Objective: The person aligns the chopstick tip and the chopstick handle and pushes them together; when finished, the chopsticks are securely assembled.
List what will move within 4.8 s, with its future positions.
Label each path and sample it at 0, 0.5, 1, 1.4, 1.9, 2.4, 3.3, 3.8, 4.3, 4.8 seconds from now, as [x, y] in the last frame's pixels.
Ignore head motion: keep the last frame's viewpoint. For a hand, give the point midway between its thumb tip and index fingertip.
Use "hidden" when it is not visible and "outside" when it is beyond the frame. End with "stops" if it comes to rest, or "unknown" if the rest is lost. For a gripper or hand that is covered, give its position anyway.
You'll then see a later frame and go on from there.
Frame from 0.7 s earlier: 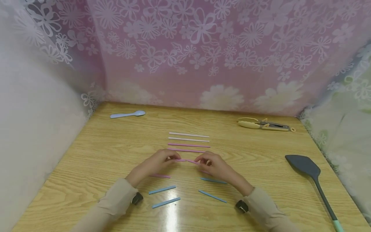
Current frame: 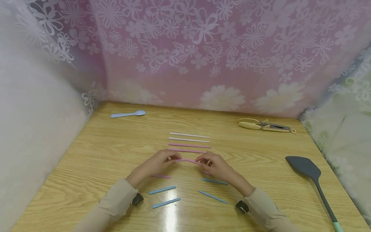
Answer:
left hand: [183, 161] [185, 160] [185, 160] [186, 160] [185, 158] [180, 157] [176, 155] [175, 155] stops
right hand: [202, 163] [201, 162] [201, 162] [201, 162] [205, 161] [207, 161] [206, 158] [205, 158] [206, 158] [210, 159]

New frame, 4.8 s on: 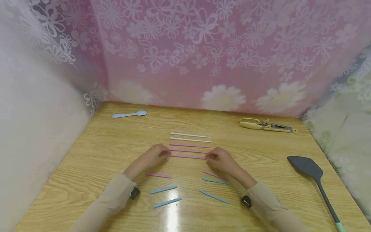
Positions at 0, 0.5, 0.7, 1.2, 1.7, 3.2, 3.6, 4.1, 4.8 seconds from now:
pink chopstick handle: [159, 176] [159, 176] [159, 176] [160, 176] [164, 174] [181, 168] stops
pink chopstick tip: [213, 175] [213, 175] [213, 175] [212, 173] [210, 176] [202, 171] [203, 170] [203, 168] [202, 166]
left hand: [174, 156] [168, 166] [166, 172] [165, 176] [169, 173] [184, 168] [185, 167] [187, 167] [188, 166]
right hand: [211, 159] [217, 170] [218, 174] [218, 174] [217, 174] [209, 172] [208, 171] [206, 170] [206, 168]

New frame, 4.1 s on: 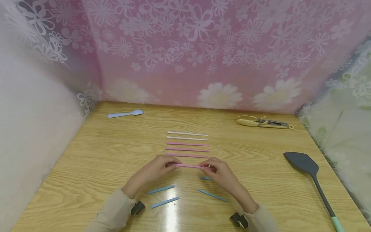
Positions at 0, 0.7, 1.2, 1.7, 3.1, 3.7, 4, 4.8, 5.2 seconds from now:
left hand: [184, 166] [185, 165] [186, 165] [185, 166] [175, 161] [174, 161] [174, 162] [170, 171] [169, 186]
right hand: [203, 168] [203, 167] [204, 168] [204, 168] [206, 164] [205, 164] [206, 164] [214, 173] [215, 180]

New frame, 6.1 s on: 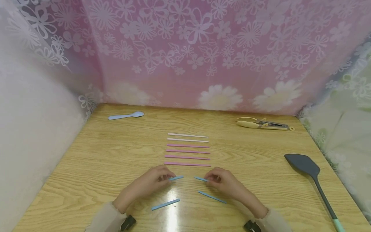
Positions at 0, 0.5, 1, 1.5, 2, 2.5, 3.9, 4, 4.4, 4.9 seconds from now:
blue chopstick handle: [173, 179] [177, 177] [177, 174] [177, 173] stops
blue chopstick tip: [205, 180] [200, 179] [200, 176] [200, 174] stops
left hand: [176, 179] [181, 177] [181, 176] [184, 174] [185, 174] [185, 175] [179, 172] [178, 172] [174, 171] [174, 171]
right hand: [210, 181] [205, 179] [204, 178] [204, 176] [204, 176] [204, 177] [207, 175] stops

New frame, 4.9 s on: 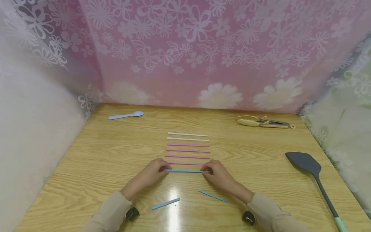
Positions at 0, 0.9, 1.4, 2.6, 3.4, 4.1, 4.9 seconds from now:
blue chopstick handle: [166, 204] [166, 204] [166, 204] [174, 192] [177, 187] [178, 186] [177, 179]
blue chopstick tip: [213, 196] [213, 196] [213, 196] [205, 191] [202, 186] [202, 185] [200, 179]
left hand: [174, 171] [173, 172] [176, 190] [181, 192] [186, 188] [186, 187] [184, 180]
right hand: [205, 172] [208, 170] [211, 184] [210, 192] [207, 187] [205, 187] [207, 180]

